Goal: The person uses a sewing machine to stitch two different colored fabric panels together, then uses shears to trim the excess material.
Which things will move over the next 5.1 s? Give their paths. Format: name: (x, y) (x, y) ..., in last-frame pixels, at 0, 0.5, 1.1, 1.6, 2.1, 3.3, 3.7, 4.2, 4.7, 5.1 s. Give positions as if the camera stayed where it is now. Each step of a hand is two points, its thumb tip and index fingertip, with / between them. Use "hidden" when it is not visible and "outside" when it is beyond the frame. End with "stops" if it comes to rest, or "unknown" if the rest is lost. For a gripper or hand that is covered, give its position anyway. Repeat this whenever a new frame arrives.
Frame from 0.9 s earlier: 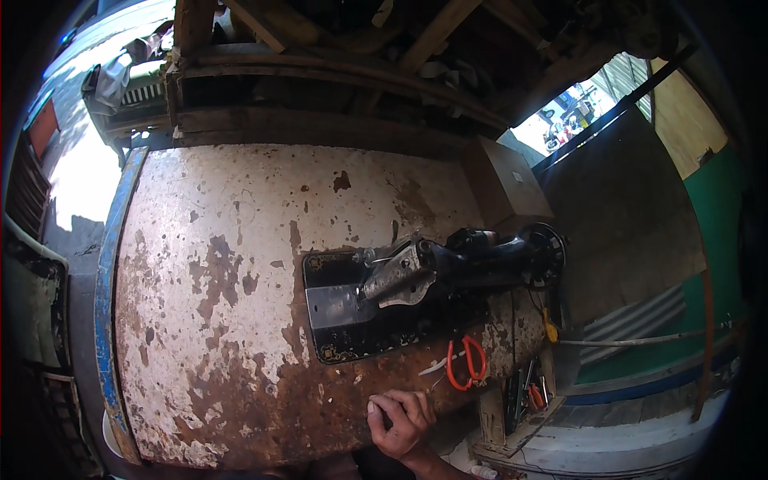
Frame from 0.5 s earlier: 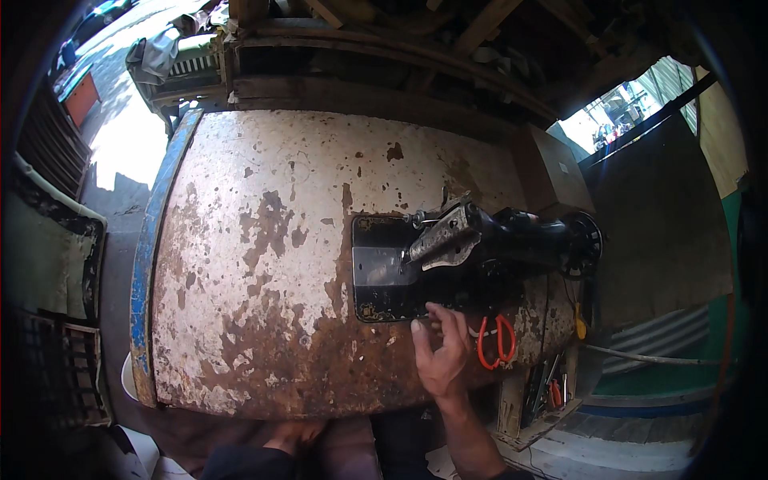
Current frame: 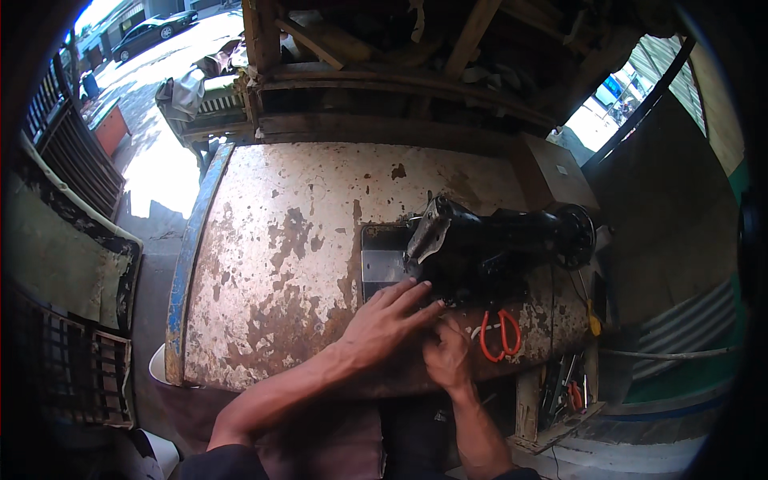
left hand: (416, 345)/(436, 326) (404, 331)/(414, 323) (402, 330)/(414, 320) (413, 332)/(419, 324) (428, 357)/(434, 349) (324, 368)/(330, 361) (323, 412)/(326, 406) (397, 422)/(399, 417) (409, 435)/(415, 425) (409, 309)/(417, 290)
right hand: (420, 329)/(424, 328) (567, 210)/(570, 207) (591, 219)/(590, 225) (594, 208)/(587, 215) (410, 270)/(419, 267) (418, 271)/(422, 265) (419, 283)/(419, 283) (426, 295)/(422, 297) (436, 281)/(448, 262) (412, 285)/(417, 285)

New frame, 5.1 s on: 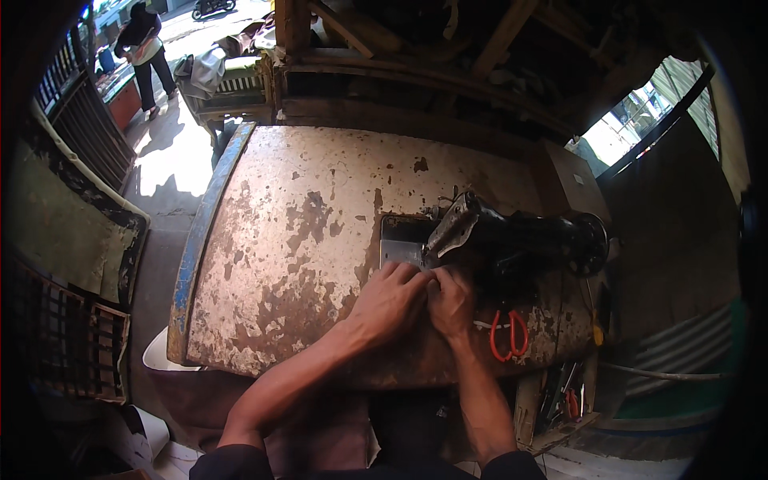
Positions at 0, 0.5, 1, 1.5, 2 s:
maroon fabric panel with white backing: (306, 426) (306, 426) (306, 426) (291, 440) outside
left hand: (424, 302)/(433, 283) (416, 281)/(428, 260) (415, 267)/(417, 256) (296, 405)/(287, 394) (202, 446)/(201, 439)
right hand: (428, 279)/(432, 279) (449, 257)/(456, 260) (456, 293)/(457, 282) (348, 418)/(363, 409) (330, 430)/(311, 423)

